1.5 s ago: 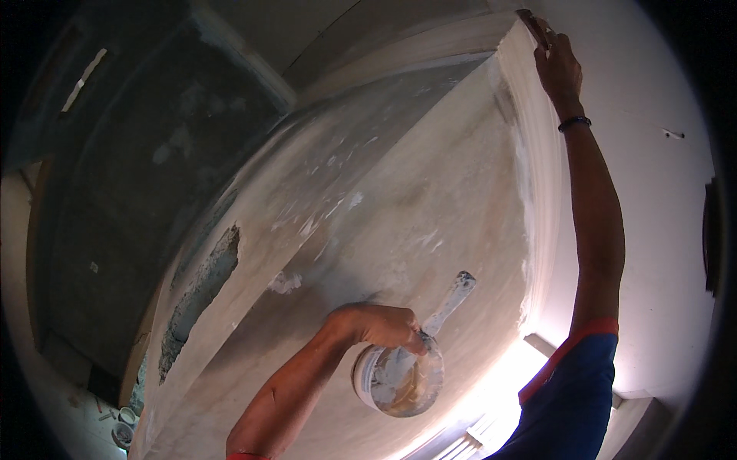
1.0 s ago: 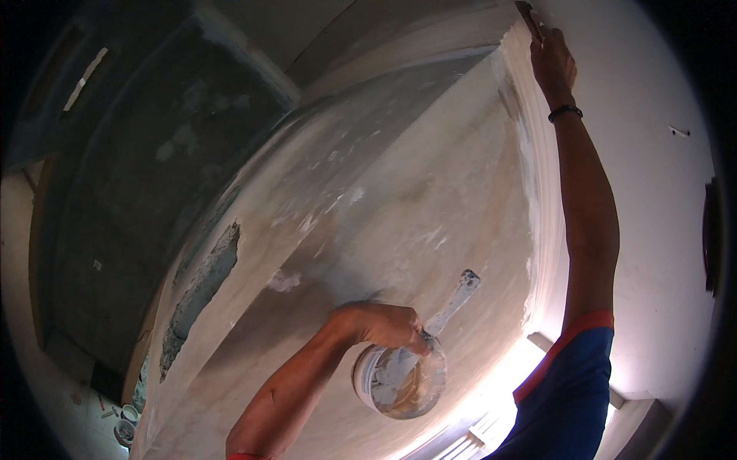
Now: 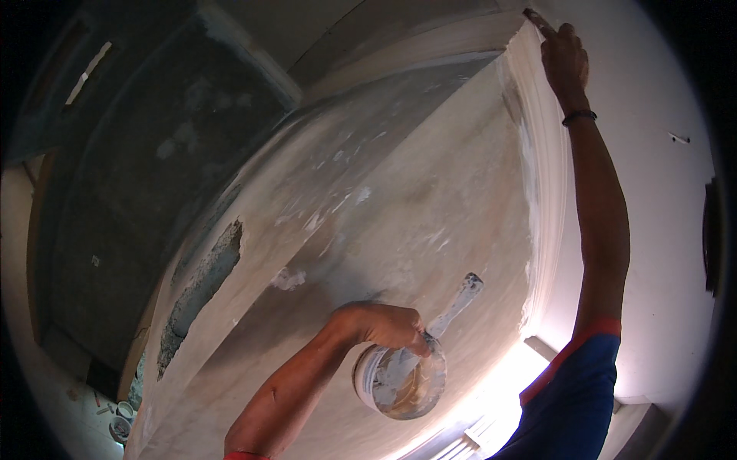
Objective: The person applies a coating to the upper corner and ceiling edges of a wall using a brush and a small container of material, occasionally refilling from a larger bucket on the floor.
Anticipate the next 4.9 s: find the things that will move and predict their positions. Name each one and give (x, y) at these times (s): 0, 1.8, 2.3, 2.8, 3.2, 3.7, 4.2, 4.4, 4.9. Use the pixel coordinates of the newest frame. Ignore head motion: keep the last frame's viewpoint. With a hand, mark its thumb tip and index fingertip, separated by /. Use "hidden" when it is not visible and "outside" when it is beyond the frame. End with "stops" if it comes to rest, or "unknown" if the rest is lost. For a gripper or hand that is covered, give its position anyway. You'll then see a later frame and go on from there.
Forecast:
small wooden-handled brush: (539, 23) hidden hidden hidden (523, 214) (543, 231) (539, 223) (524, 218) (515, 322)
small plastic tub with putty knife: (401, 377) (435, 357) (466, 340) (498, 321) (429, 374) (452, 372) (456, 362) (465, 366) (457, 369)
left hand: (427, 357)/(411, 350) (474, 337)/(455, 326) unknown

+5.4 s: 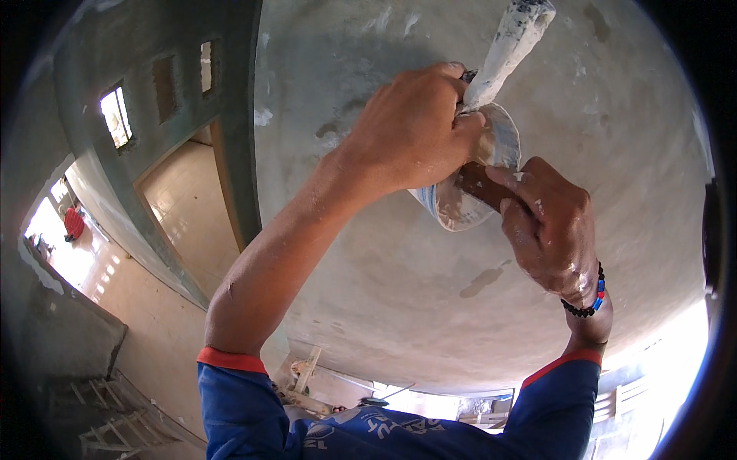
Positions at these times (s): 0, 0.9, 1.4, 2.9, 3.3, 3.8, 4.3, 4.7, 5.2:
small wooden-handled brush: (484, 184) (487, 200) (561, 135) hidden hidden hidden hidden hidden hidden
small plastic tub with putty knife: (466, 168) (476, 171) (428, 165) (403, 185) (404, 184) (406, 186) (402, 185) (404, 187) (409, 187)
left hand: (473, 117)/(461, 102) (479, 117)/(468, 99) (426, 122)/(446, 99) (409, 161)/(440, 130) (409, 156)/(443, 127) (410, 158)/(444, 128) (410, 156)/(440, 119) (414, 158)/(442, 115) (417, 159)/(448, 128)
right hand: (518, 201)/(501, 171) (515, 196)/(496, 179) (605, 131)/(565, 100) unknown

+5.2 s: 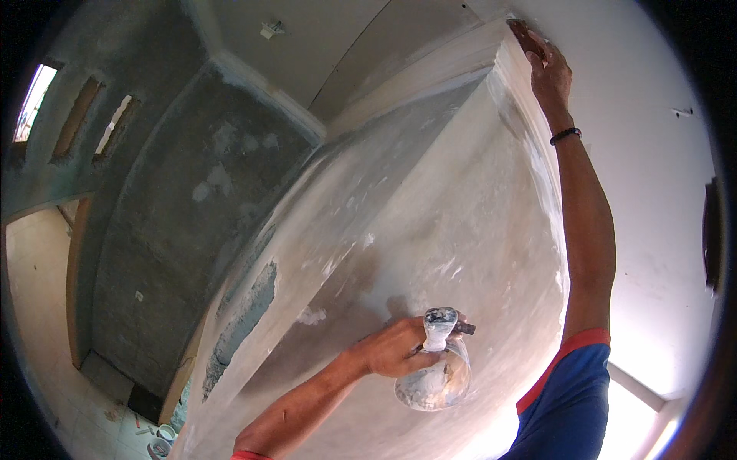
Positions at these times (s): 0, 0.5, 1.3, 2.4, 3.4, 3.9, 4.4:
small wooden-handled brush: (524, 37) (534, 50) (504, 30) (504, 26) (512, 7) (505, 25) (498, 17)
left hand: (442, 357)/(459, 336) (442, 358)/(458, 335) (446, 355)/(441, 346) (448, 356)/(448, 343) (449, 357)/(451, 343) (448, 357)/(452, 342) (447, 357)/(444, 344)
right hand: (531, 50)/(531, 32) (539, 65)/(535, 46) (520, 19)/(509, 22) (522, 19)/(510, 22) outside/(514, 0) (520, 13)/(509, 14) (514, 10)/(504, 11)

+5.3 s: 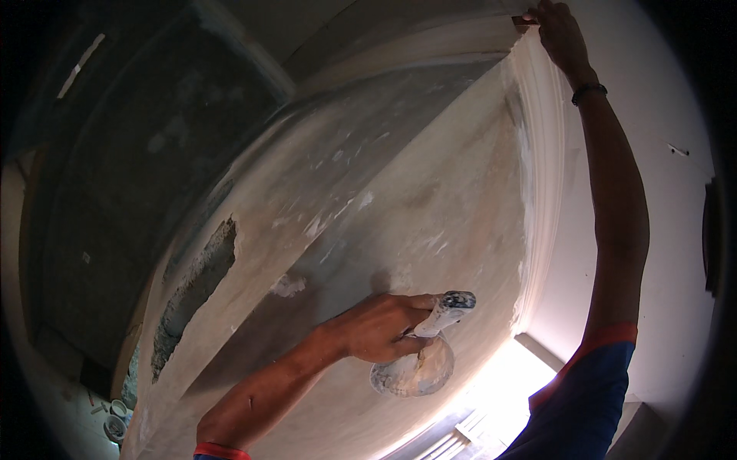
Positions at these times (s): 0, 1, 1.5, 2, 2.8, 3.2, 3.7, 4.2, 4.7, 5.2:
small wooden-handled brush: (524, 22) (538, 29) (554, 73) (537, 36) (514, 14) (521, 26) (516, 22) (516, 26) (529, 4) (539, 14)
left hand: (424, 343)/(420, 330) (426, 344)/(422, 330) (425, 346)/(425, 329) (427, 346)/(430, 327) (426, 346)/(435, 321) (429, 345)/(438, 321) (426, 344)/(438, 324) (429, 345)/(437, 324) (427, 344)/(437, 322) (429, 346)/(433, 327)
right hand: (547, 21)/(533, 17) (540, 47)/(543, 28) (552, 86)/(557, 67) (539, 50)/(546, 33) (531, 12)/(522, 9) (536, 22)/(527, 19) (523, 21)/(520, 21) (511, 26)/(526, 20) (537, 0)/(530, 1) (559, 14)/(550, 10)

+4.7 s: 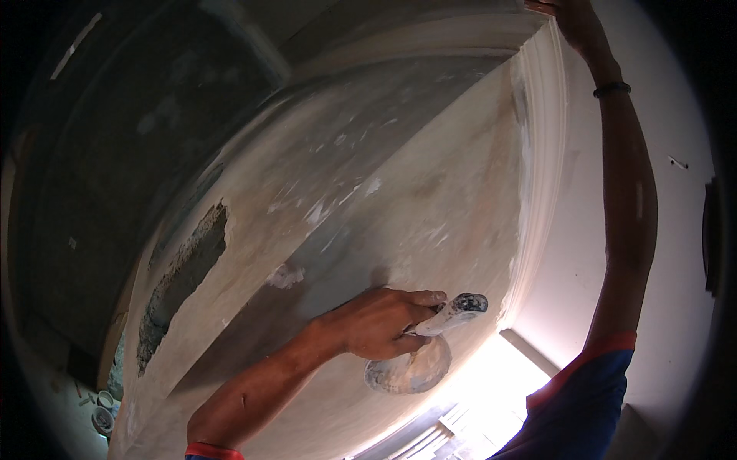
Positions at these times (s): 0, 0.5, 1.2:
small wooden-handled brush: (538, 6) (546, 16) (542, 38)
right hand: (546, 3)/(539, 3) (566, 18)/(557, 14) (547, 53)/(555, 39)

